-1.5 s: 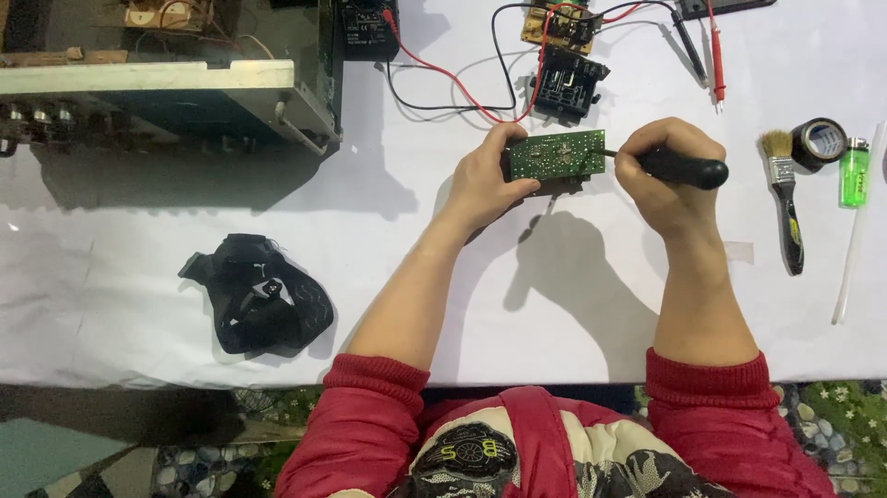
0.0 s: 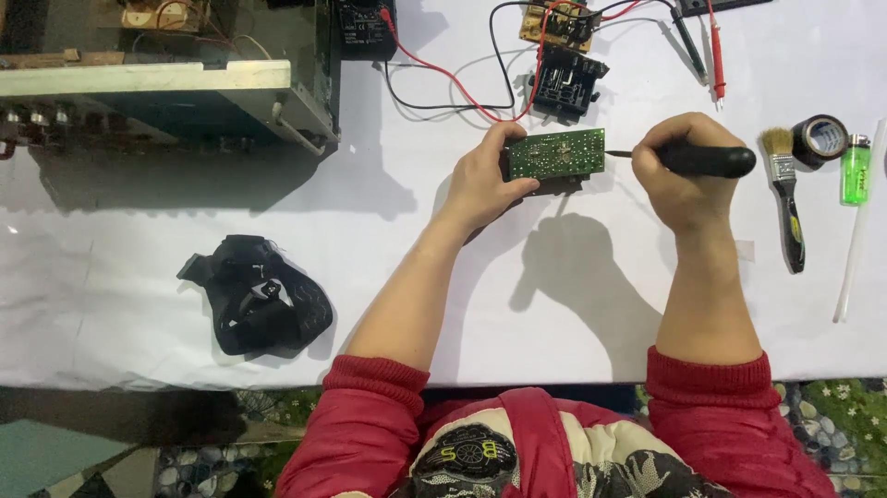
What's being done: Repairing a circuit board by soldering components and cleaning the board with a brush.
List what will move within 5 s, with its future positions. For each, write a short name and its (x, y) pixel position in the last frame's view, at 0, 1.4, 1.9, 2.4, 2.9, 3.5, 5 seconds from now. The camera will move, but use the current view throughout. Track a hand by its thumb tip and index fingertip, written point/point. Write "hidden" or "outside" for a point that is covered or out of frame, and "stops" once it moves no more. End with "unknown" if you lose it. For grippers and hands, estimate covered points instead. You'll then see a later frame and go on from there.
black-handled screwdriver: (675, 158) (670, 158) (655, 165) (645, 167) (648, 167) (661, 162) (640, 167)
right hand: (648, 150)/(648, 148) (644, 147)/(641, 148) (627, 155)/(626, 158) (614, 158)/(617, 160) (620, 154)/(620, 158) (629, 147)/(630, 150) (613, 154)/(613, 156)

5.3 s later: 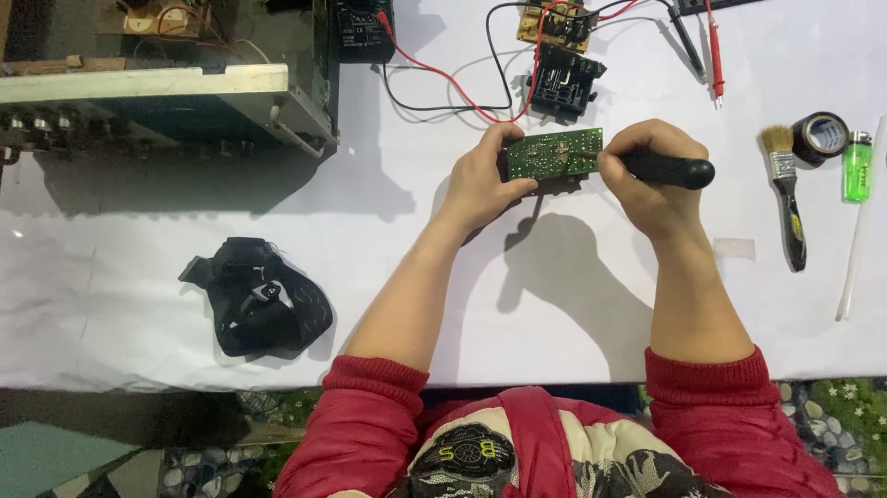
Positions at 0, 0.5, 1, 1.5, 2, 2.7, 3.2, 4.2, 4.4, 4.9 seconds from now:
black-handled screwdriver: (638, 165) (644, 162) (645, 161) (633, 165) (620, 171) (607, 179) (597, 189) stops
right hand: (610, 150)/(611, 154) (608, 148)/(613, 151) (611, 143)/(614, 147) (605, 157)/(604, 155) (588, 164)/(591, 161) (572, 174)/(575, 171) (565, 183)/(564, 184) (561, 190)/(556, 191) stops

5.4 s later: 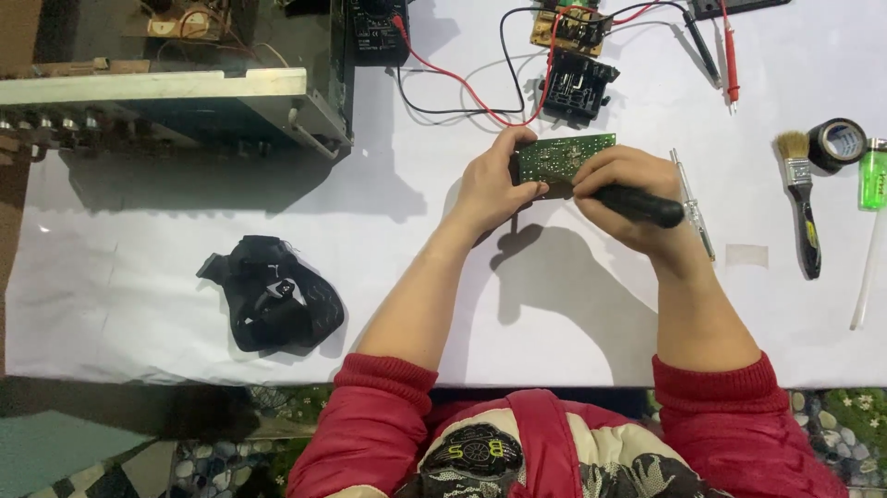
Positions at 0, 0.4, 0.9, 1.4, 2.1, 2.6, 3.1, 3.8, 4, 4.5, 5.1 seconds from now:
black-handled screwdriver: (608, 195) (603, 191) (617, 184) (627, 187) (619, 189) (615, 190) (624, 191) (629, 188) (619, 183) (636, 186) (628, 183)
right hand: (577, 194)/(576, 194) (577, 191)/(574, 190) (586, 177)/(586, 178) (593, 179)/(593, 180) (588, 185)/(588, 186) (582, 185)/(584, 186) (588, 186)/(590, 186) (599, 179)/(599, 181) (591, 178)/(589, 176) (603, 179)/(601, 180) (596, 174)/(596, 176)

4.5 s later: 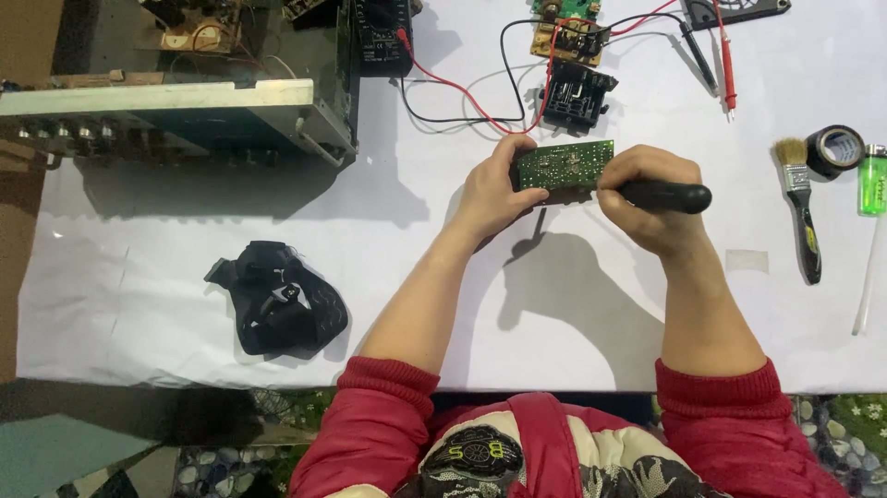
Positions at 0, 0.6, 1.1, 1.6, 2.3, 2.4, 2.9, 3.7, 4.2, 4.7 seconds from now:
right hand: (602, 186)/(600, 187) (595, 180)/(595, 183) (605, 187)/(604, 187) (606, 174)/(602, 173) (605, 174)/(599, 175) (614, 174)/(611, 173) (615, 173)/(611, 173) (608, 166)/(607, 169) (614, 167)/(612, 168) (604, 169)/(603, 169)

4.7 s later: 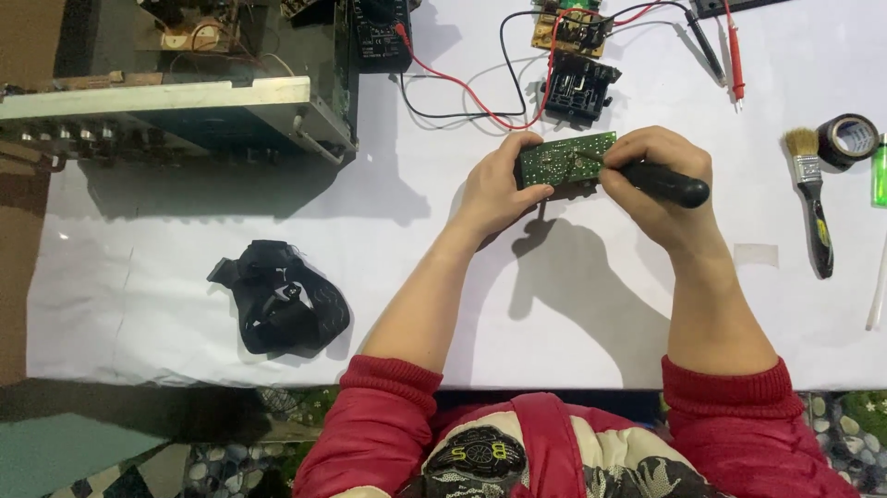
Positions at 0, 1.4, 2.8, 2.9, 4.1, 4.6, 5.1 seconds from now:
black-handled screwdriver: (636, 173) (638, 166) (622, 175) (635, 170) (618, 188) (616, 194) (603, 195)
right hand: (608, 163)/(606, 163) (607, 167)/(614, 152) (591, 178)/(597, 164) (602, 172)/(607, 160) (587, 194)/(587, 182) (584, 201)/(583, 190) (572, 201)/(574, 192)

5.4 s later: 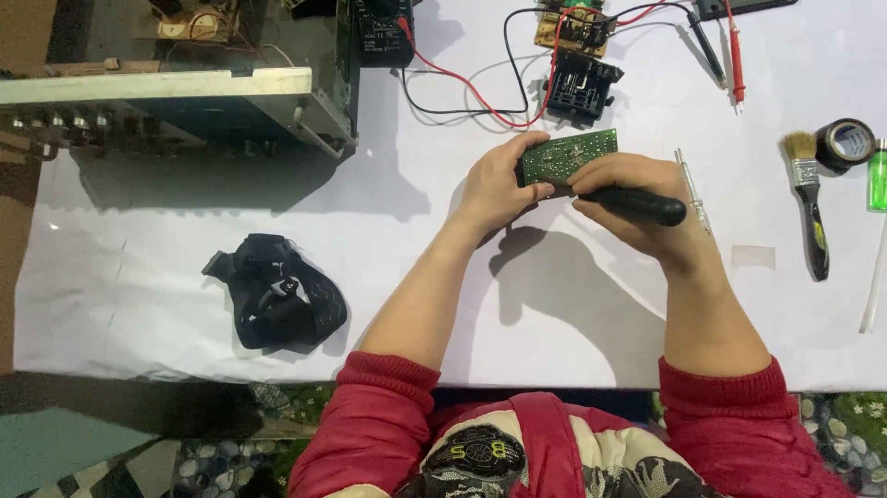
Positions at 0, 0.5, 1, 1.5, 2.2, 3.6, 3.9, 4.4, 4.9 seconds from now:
black-handled screwdriver: (604, 195) (597, 193) (597, 188) (594, 186) (593, 187) (639, 161) (643, 166) stops
right hand: (572, 200)/(573, 192) (568, 199)/(569, 191) (570, 193)/(569, 184) (565, 189)/(567, 179) (563, 187)/(567, 178) (651, 198)/(623, 167) (661, 184)/(625, 169) (672, 174)/(663, 144) (795, 222)/(816, 199)

